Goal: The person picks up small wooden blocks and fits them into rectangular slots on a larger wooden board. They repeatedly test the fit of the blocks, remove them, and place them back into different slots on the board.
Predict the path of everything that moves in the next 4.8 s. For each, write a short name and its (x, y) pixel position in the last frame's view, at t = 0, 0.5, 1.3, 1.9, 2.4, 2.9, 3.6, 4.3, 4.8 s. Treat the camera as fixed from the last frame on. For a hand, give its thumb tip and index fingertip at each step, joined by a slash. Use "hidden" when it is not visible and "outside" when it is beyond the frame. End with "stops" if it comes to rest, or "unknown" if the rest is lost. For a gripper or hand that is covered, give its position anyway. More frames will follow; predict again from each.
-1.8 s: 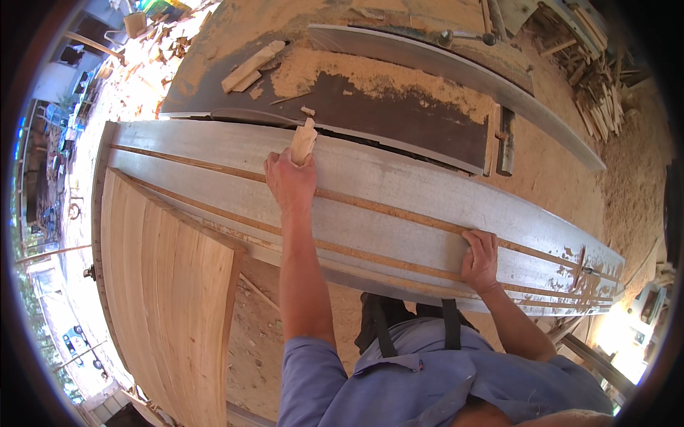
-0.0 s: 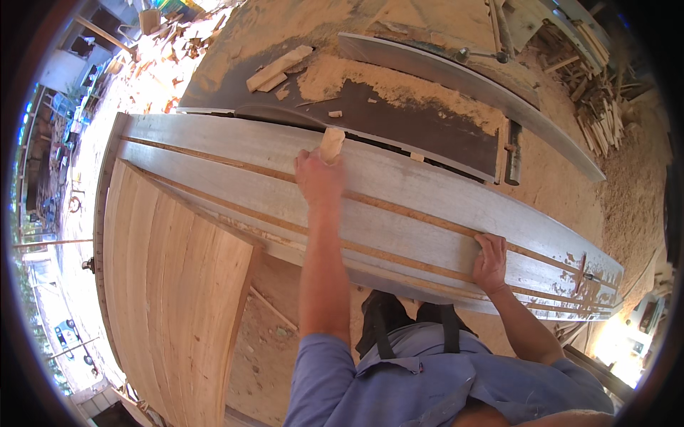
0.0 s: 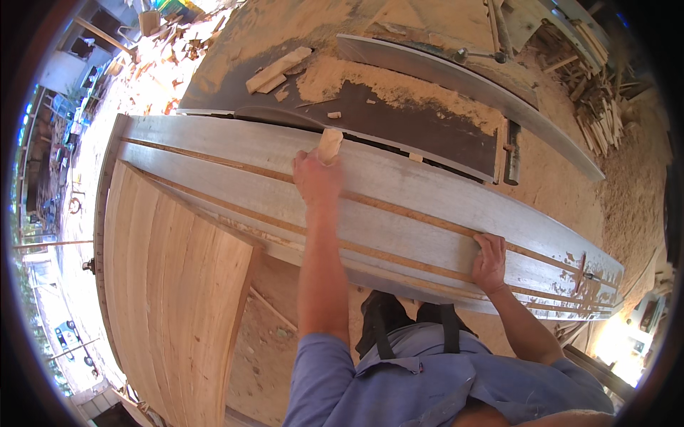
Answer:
small wooden block: (329, 146) (308, 203) outside outside outside outside outside outside outside
left hand: (337, 157)/(320, 153) (315, 222)/(293, 205) outside outside outside outside outside outside outside
right hand: (484, 255)/(478, 237) (482, 246)/(477, 231) outside outside outside (226, 405)/(226, 403) outside outside outside

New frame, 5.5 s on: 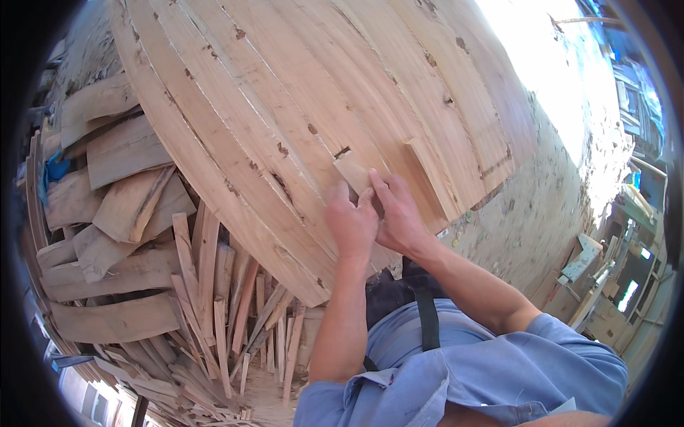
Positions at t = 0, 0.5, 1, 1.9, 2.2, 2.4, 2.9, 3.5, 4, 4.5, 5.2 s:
small wooden block: (355, 175) (356, 177) (346, 183) (345, 184) (353, 183) (357, 180) (356, 183) (351, 188) (344, 181) (393, 257) (522, 361)
left hand: (370, 190)/(356, 194) (365, 186)/(352, 185) (361, 171)/(339, 170) (354, 178)/(332, 181) (371, 184)/(348, 190) (375, 186)/(357, 193) (373, 187)/(349, 186) (362, 180)/(313, 160) (361, 172)/(320, 151) (410, 252)/(371, 227) (530, 359)/(534, 353)
right hand: (372, 212)/(374, 173) (391, 224)/(391, 193) (409, 245)/(403, 232) (460, 170)/(461, 158) (459, 171)/(460, 157) (462, 173)/(463, 158) (462, 176)/(464, 159) (455, 173)/(458, 158) (454, 166)/(457, 153) (435, 286)/(439, 259) (510, 368)/(512, 362)

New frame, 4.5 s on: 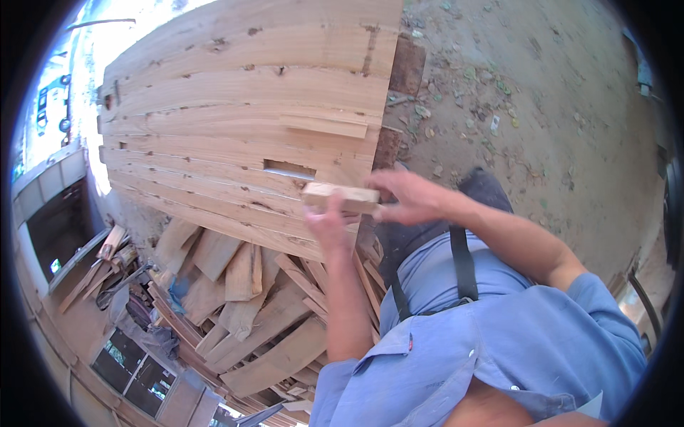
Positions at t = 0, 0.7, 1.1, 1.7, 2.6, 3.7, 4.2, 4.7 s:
small wooden block: (341, 197) (636, 225) (650, 251) (652, 272) hidden hidden hidden hidden
left hand: (336, 188)/(313, 188) (641, 219)/(643, 208) (655, 237)/(653, 236) (657, 260)/(655, 261) unknown
right hand: (383, 199)/(369, 174) (627, 242)/(629, 232) (644, 267)/(643, 263) (648, 283)/(647, 281) unknown

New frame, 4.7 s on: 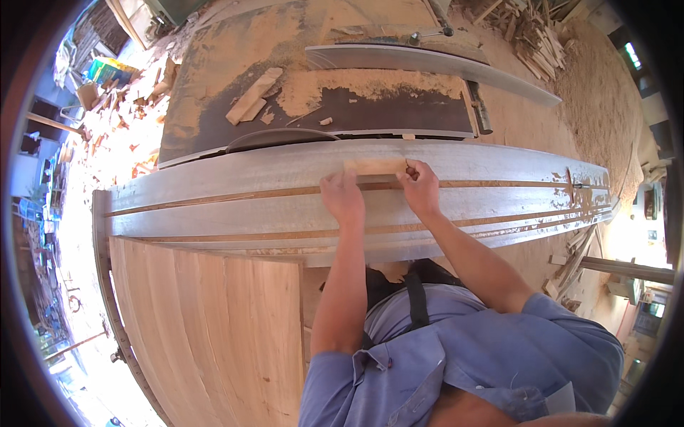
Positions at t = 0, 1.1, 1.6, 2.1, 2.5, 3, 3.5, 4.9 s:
small wooden block: (376, 167) (365, 145) (361, 144) (363, 144) (363, 143) (356, 141) (350, 141) (324, 142)
left hand: (351, 171)/(347, 174) (343, 152)/(341, 154) (340, 150)/(338, 152) (343, 150)/(339, 152) (342, 148)/(339, 150) (336, 147)/(332, 150) (330, 147)/(326, 150) (303, 150)/(299, 152)
right hand: (401, 175)/(406, 165) (399, 181)/(396, 151) (396, 181)/(393, 150) (398, 182)/(395, 150) (397, 181)/(395, 151) (388, 180)/(387, 149) (383, 185)/(382, 150) (348, 185)/(352, 153)

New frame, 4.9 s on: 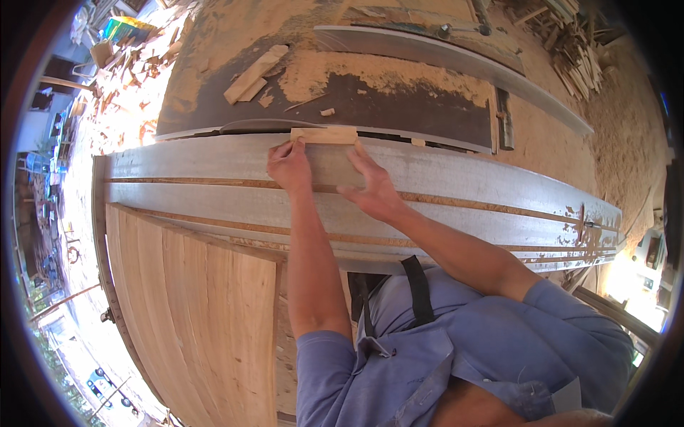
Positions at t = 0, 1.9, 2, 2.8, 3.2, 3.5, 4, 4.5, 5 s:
small wooden block: (324, 136) outside outside outside outside outside outside outside outside
left hand: (301, 141)/(296, 142) outside outside outside outside outside outside outside outside
right hand: (342, 189)/(352, 152) outside/(357, 426) outside outside outside outside outside outside outside

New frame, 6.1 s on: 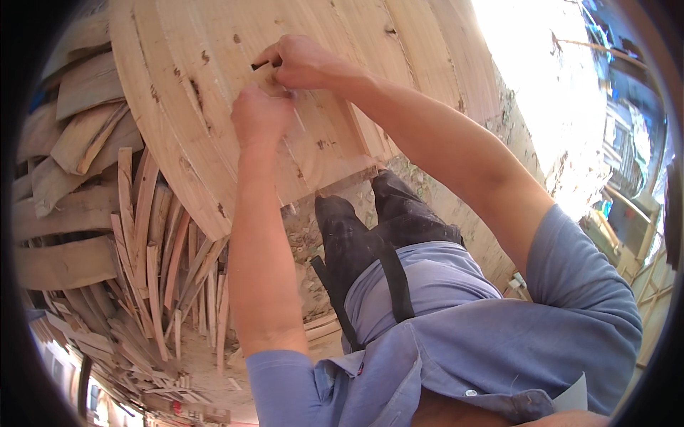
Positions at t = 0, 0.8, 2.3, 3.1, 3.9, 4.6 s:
small wooden block: (268, 80) (272, 101) (272, 92) (275, 108) (482, 347) (463, 373)
left hand: (289, 92)/(266, 101) (275, 94)/(251, 95) (286, 100)/(252, 94) (287, 116)/(273, 113) (489, 341)/(494, 330) (464, 375)/(466, 371)
right hand: (279, 76)/(263, 60) (376, 121)/(385, 84) (382, 127)/(390, 93) (385, 127)/(393, 94) (472, 358)/(482, 352) (459, 376)/(459, 373)

